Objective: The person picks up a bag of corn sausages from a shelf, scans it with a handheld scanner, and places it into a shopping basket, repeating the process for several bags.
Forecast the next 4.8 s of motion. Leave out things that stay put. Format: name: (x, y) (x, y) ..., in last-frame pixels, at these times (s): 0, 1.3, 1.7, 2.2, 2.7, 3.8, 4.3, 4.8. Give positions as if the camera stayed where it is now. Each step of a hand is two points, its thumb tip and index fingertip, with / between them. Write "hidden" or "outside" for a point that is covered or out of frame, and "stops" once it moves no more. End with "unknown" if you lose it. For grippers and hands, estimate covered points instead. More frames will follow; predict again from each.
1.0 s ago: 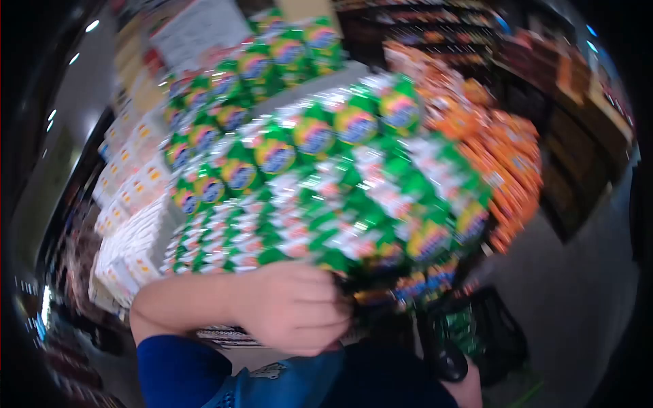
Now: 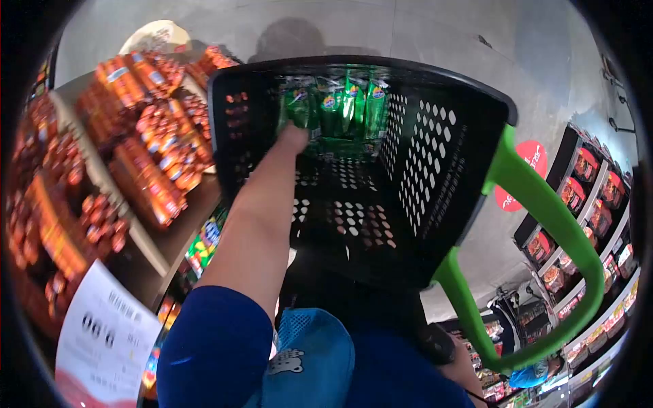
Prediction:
green corn sausage bags: (297, 108) outside outside outside outside hidden hidden hidden
black handheld barcode scanner: (437, 344) hidden hidden outside hidden hidden hidden hidden
left hand: (306, 130)/(291, 125) outside outside outside outside unknown

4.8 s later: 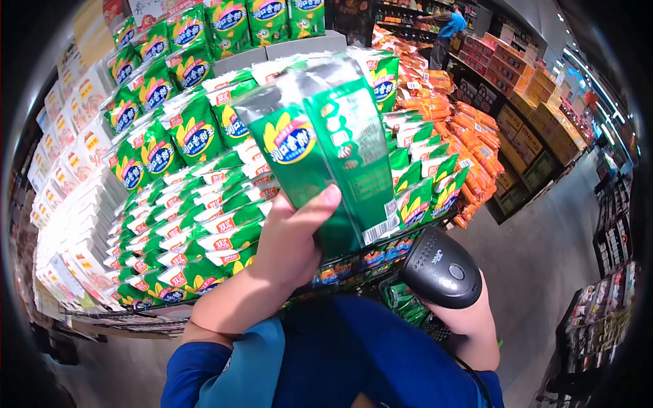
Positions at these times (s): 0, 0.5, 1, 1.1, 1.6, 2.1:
green corn sausage bags: (324, 155) (369, 199) (307, 205) (303, 207) (324, 205) (350, 238)
black handheld barcode scanner: (442, 269) (435, 282) (388, 290) (392, 299) (424, 253) (419, 273)
left hand: (336, 188)/(349, 171) (357, 259)/(361, 207) (283, 201)/(290, 179) (266, 197)/(293, 184) (292, 203)/(300, 170) (333, 247)/(310, 200)
right hand: (418, 298)/(425, 252) (394, 295)/(393, 226) (372, 310)/(358, 275) (374, 309)/(357, 267) (428, 297)/(396, 229) (406, 295)/(387, 207)

